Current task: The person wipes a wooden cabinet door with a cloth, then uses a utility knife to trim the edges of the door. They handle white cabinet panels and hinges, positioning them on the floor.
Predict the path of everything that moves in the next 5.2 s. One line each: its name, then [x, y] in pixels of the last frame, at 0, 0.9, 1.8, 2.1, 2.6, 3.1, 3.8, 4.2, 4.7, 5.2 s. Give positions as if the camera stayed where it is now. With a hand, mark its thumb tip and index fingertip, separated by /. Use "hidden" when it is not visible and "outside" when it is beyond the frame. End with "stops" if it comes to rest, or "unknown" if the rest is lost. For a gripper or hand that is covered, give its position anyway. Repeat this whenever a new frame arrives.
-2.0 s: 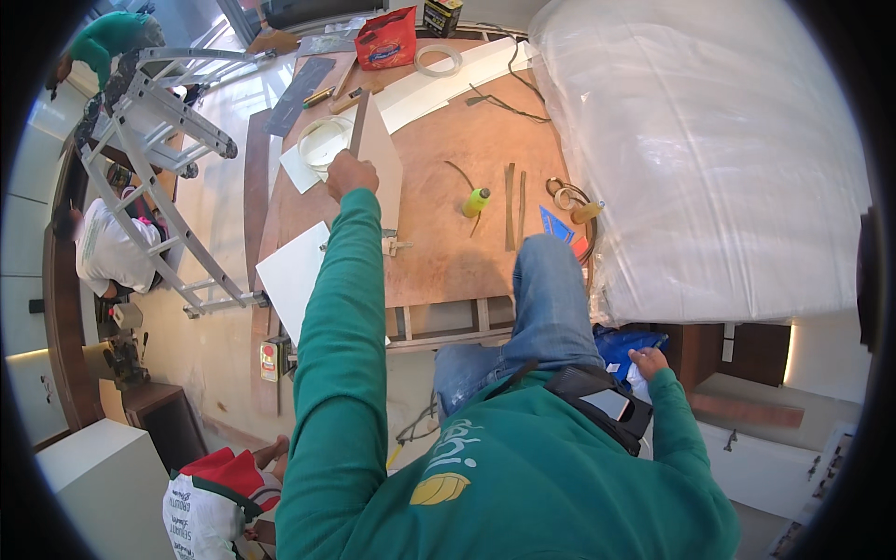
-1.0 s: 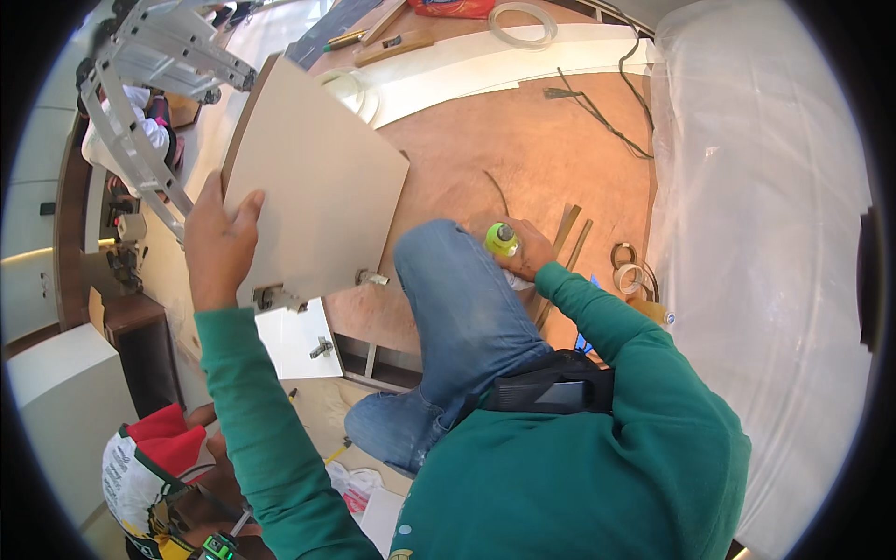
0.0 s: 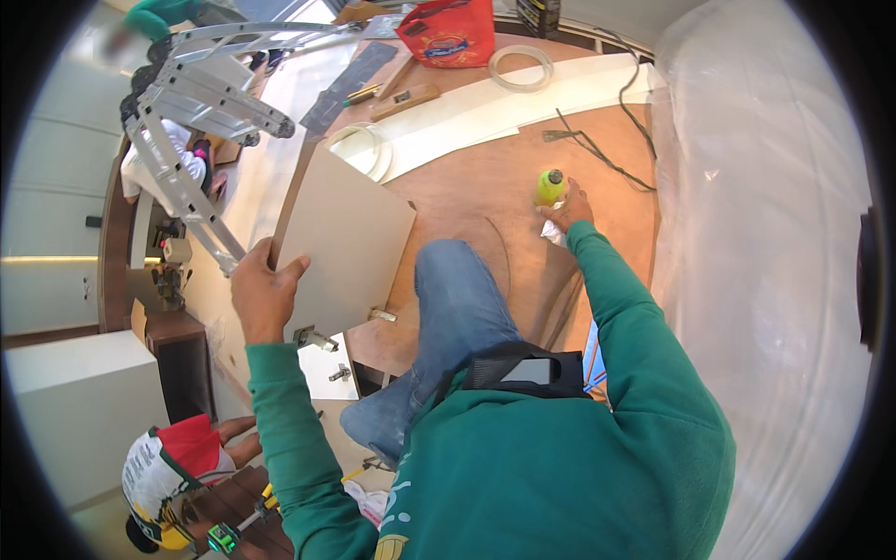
brown and white cabinet door with hinges: [342, 244] [306, 243] [329, 211] [341, 212] [356, 222] [348, 214] [332, 234] [345, 231] [345, 233] [363, 219]
white cloth: [554, 231] [594, 199] stops
yellow utility knife: [363, 94] [363, 94] [363, 94] [363, 94] [373, 98] [363, 79] [446, 125] [467, 215] [477, 221] [447, 207]
left hand: [300, 259]/[283, 253] [236, 231]/[230, 221] [289, 245]/[273, 234] [302, 256]/[292, 242] [322, 270]/[310, 259] [317, 259]/[307, 247] [311, 232]/[288, 208] [324, 250]/[308, 220] [324, 240]/[310, 217] [346, 233]/[330, 206]
right hand: [543, 211]/[571, 178] [603, 226]/[603, 233] [424, 198]/[420, 230] [394, 149]/[410, 146] [364, 108]/[363, 101] [350, 84]/[363, 80] [457, 127]/[447, 135] [474, 220]/[468, 205] [481, 231]/[480, 235] [441, 218]/[450, 214]

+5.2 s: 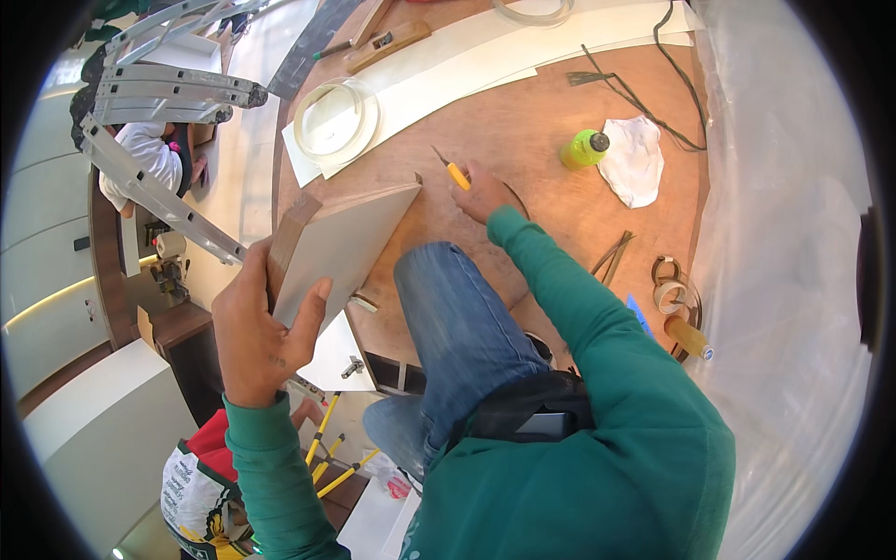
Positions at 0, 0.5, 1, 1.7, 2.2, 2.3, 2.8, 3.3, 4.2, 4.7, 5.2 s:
brown and white cabinet door with hinges: [336, 252] [336, 237] [334, 240] [331, 244] [334, 241] [340, 239] [348, 235] [343, 241] [356, 245] [355, 236] [357, 236]
yellow utility knife: [456, 174] [430, 156] [436, 191] [440, 195] [429, 190] [431, 190] [430, 190] [440, 197] [432, 191] [447, 200] [431, 190]
left hand: [314, 281]/[286, 241] [301, 269]/[271, 240] [304, 267]/[270, 239] [299, 266]/[260, 236] [307, 266]/[270, 239] [312, 270]/[276, 243] [316, 280]/[285, 247] [322, 279]/[292, 242] [334, 289]/[310, 252] stops
right hand: [450, 188]/[461, 180] [428, 169]/[442, 156] [445, 207]/[449, 197] [450, 212]/[452, 202] [442, 201]/[442, 195] [440, 198]/[442, 196] [438, 195]/[442, 194] [449, 205]/[453, 200] [439, 194]/[444, 194] [452, 207]/[458, 201] [439, 197]/[444, 194]

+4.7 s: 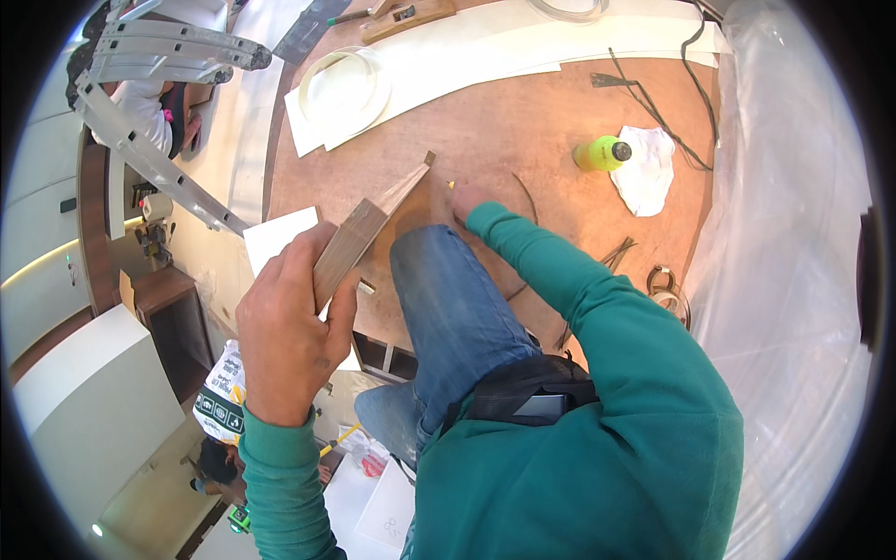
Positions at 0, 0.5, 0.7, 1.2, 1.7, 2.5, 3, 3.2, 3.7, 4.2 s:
brown and white cabinet door with hinges: [372, 227] [374, 226] [375, 224] [370, 227] [371, 223] [368, 227] [352, 237] [359, 237] [288, 218] [300, 231]
yellow utility knife: [451, 185] [435, 174] [439, 178] [451, 191] [435, 176] [451, 150] [435, 143] [460, 119] [465, 241] [518, 208]
left hand: [344, 278]/[325, 233] [341, 276]/[320, 237] [340, 277]/[322, 237] [341, 280]/[325, 236] [339, 276]/[318, 232] [336, 270]/[303, 226] [317, 255]/[282, 214] [321, 257]/[282, 211] [255, 176]/[224, 127] [278, 183]/[244, 146]
right hand: [454, 192]/[460, 186] [442, 180]/[447, 178] [444, 181]/[448, 180] [455, 199]/[460, 193] [442, 182]/[447, 178] [450, 164]/[457, 155] [436, 154]/[444, 150] [453, 135]/[464, 132] [462, 240]/[469, 241] [504, 222]/[512, 209]

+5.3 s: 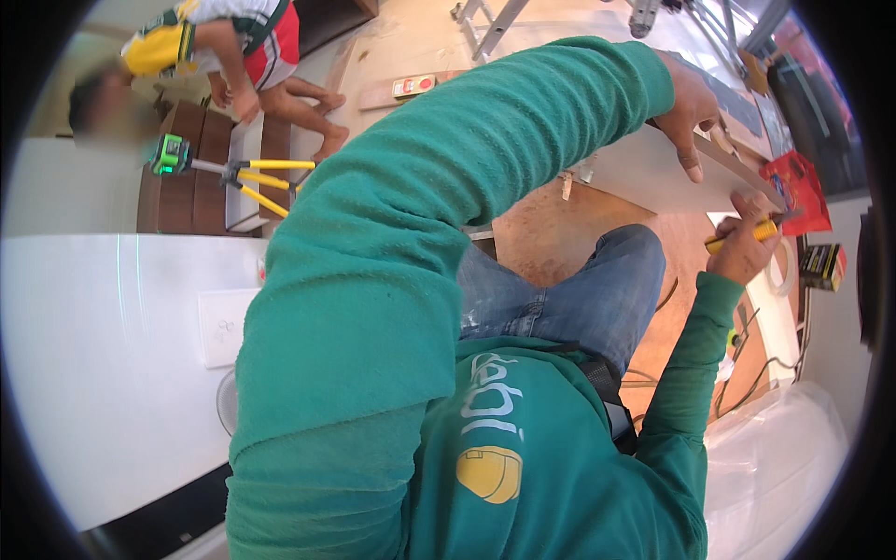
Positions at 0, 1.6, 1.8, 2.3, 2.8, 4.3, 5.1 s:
brown and white cabinet door with hinges: [666, 171] [725, 156] [655, 191] [689, 174] [748, 121] [723, 156] [722, 226]
yellow utility knife: [745, 235] [772, 146] [765, 154] [773, 111] [786, 98] [670, 40] [694, 310]
left hand: [697, 187]/[699, 125] [692, 191]/[687, 184] [707, 211]/[703, 202] [742, 217]/[738, 197] [716, 143]/[703, 126] [657, 79]/[634, 31] [739, 212]/[734, 162]
right hand: [758, 194]/[760, 202] [764, 111]/[758, 99] [757, 145]/[750, 116] [758, 107]/[766, 115] [777, 110]/[787, 100] [681, 90]/[693, 79] [688, 311]/[694, 309]

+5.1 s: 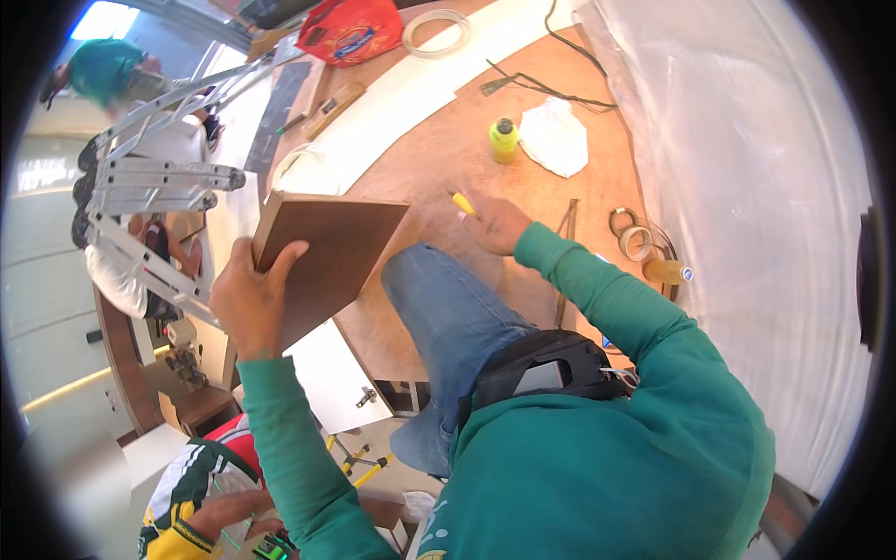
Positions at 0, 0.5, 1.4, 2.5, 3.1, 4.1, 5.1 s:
brown and white cabinet door with hinges: [325, 258] [331, 238] [310, 215] [309, 214] [311, 214] [311, 212] [309, 220]
yellow utility knife: [462, 203] [469, 234] [426, 223] [437, 233] [428, 223] [430, 220] [453, 239]
left hand: [301, 243]/[256, 259] [290, 209]/[248, 197] [254, 166]/[229, 146] [253, 164]/[227, 141] [255, 164]/[225, 141] [259, 167]/[221, 142] [255, 174]/[220, 154]
right hand: [461, 216]/[463, 199] [467, 248]/[473, 243] [438, 239]/[439, 229] [447, 243]/[449, 237] [438, 233]/[440, 230] [440, 235]/[443, 225] [462, 253]/[461, 244]

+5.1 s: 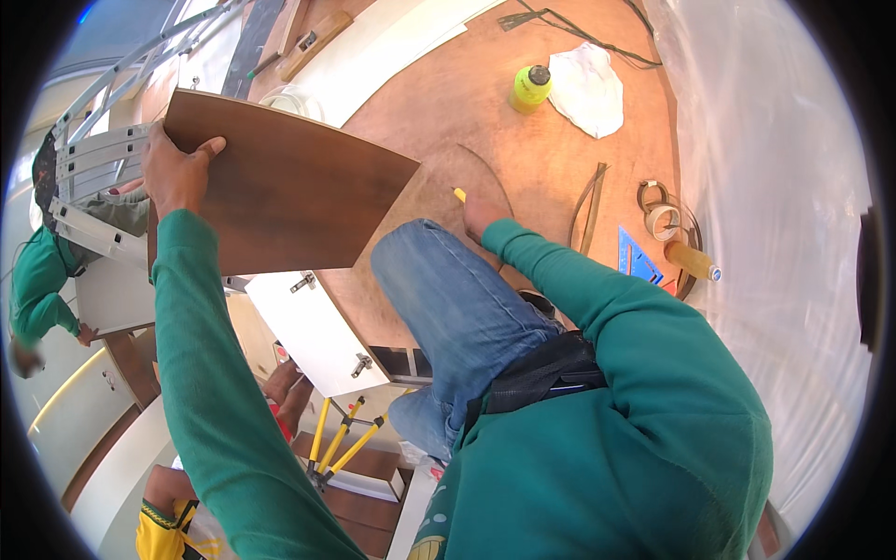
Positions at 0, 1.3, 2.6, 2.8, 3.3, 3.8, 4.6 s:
yellow utility knife: [459, 195] [440, 186] [442, 186] [441, 185] [443, 188] [451, 195] [539, 183]
left hand: [214, 140]/[170, 123] [223, 140]/[175, 117] [231, 128]/[182, 104] [234, 127]/[184, 104] [230, 126]/[192, 108] [230, 128]/[185, 108] [228, 161]/[164, 136]
right hand: [469, 212]/[468, 200] [449, 193]/[452, 186] [449, 198]/[455, 190] [448, 198]/[454, 190] [449, 190]/[455, 193] [456, 203]/[460, 200] [540, 191]/[552, 200]

